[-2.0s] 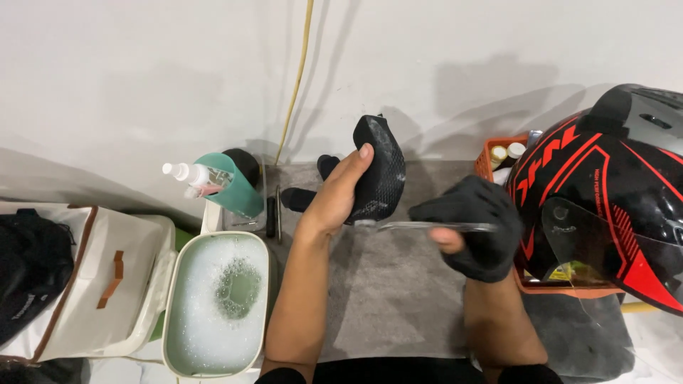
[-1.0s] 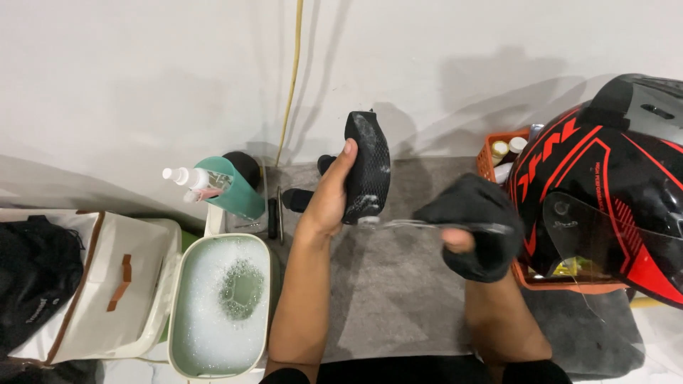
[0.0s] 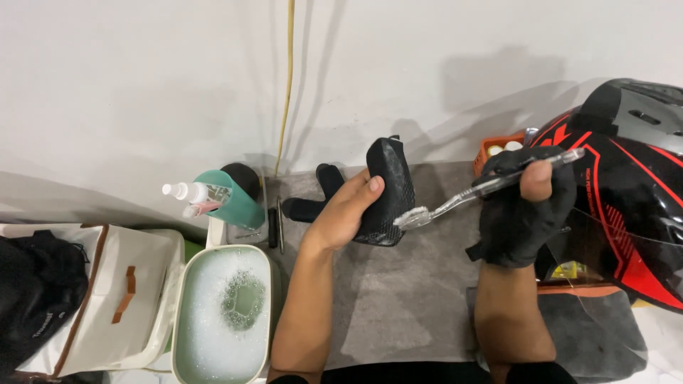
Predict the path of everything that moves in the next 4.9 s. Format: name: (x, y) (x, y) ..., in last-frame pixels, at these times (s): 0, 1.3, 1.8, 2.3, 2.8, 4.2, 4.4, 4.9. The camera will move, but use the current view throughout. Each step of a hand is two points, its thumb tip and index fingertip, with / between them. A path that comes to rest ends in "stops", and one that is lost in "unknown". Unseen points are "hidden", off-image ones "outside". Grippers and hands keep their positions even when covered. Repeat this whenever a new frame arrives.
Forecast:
black helmet cheek pad: (391, 194) (396, 204) (396, 201) (394, 200) (395, 221) (388, 240) (388, 248) (390, 243)
clear plastic toothbrush: (489, 188) (463, 203) (500, 187) (459, 220) (472, 176) (478, 180) (475, 186) (473, 183)
left hand: (379, 177)/(401, 175) (389, 196)/(402, 192) (393, 196)/(404, 191) (393, 190)/(403, 187) (394, 228)/(402, 213) (391, 259)/(404, 229) (393, 268)/(407, 236) (391, 263)/(402, 234)
right hand: (523, 167)/(521, 176) (503, 162)/(500, 169) (534, 157)/(519, 161) (529, 167)/(516, 170) (523, 139)/(509, 143) (528, 139)/(504, 150) (529, 139)/(505, 150) (511, 141)/(501, 156)

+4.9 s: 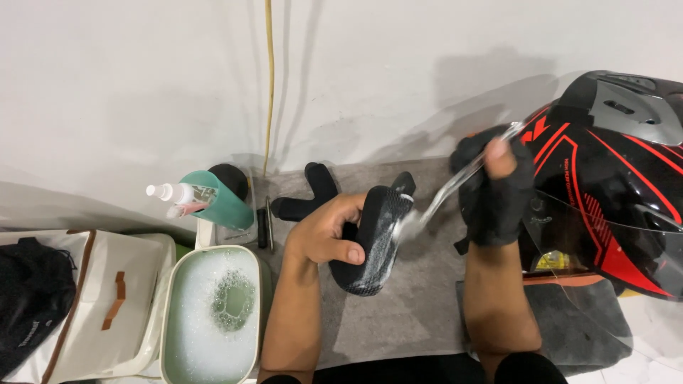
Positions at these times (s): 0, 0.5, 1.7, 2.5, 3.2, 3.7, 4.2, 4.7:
black helmet cheek pad: (376, 239) (380, 246) (387, 253) (388, 250) (386, 250) (384, 249) (384, 243) (381, 218)
clear plastic toothbrush: (459, 179) (443, 192) (434, 165) (443, 213) (447, 194) (458, 166) (452, 154) (473, 186)
left hand: (377, 259)/(387, 230) (381, 270)/(392, 238) (381, 274)/(391, 242) (388, 272)/(405, 239) (385, 274)/(398, 239) (379, 278)/(397, 239) (383, 271)/(398, 236) (382, 235)/(394, 202)
right hand: (495, 137)/(485, 152) (467, 145)/(457, 157) (468, 128)/(456, 140) (515, 132)/(496, 143) (475, 144)/(463, 165) (486, 122)/(475, 143) (490, 113)/(468, 126) (515, 140)/(489, 156)

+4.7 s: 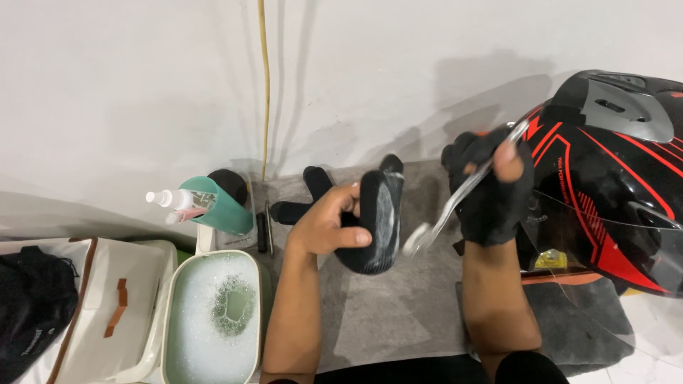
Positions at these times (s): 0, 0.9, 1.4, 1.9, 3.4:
black helmet cheek pad: (377, 220) (372, 213) (379, 209) (397, 160) (374, 141)
clear plastic toothbrush: (467, 187) (461, 144) (458, 179) (394, 234) (259, 317)
left hand: (378, 237)/(390, 203) (369, 225)/(377, 194) (375, 224)/(379, 189) (395, 191)/(393, 165) (369, 157)/(373, 119)
right hand: (507, 140)/(483, 157) (508, 140)/(505, 130) (524, 131)/(509, 127) (418, 270)/(417, 262) (269, 332)/(267, 323)

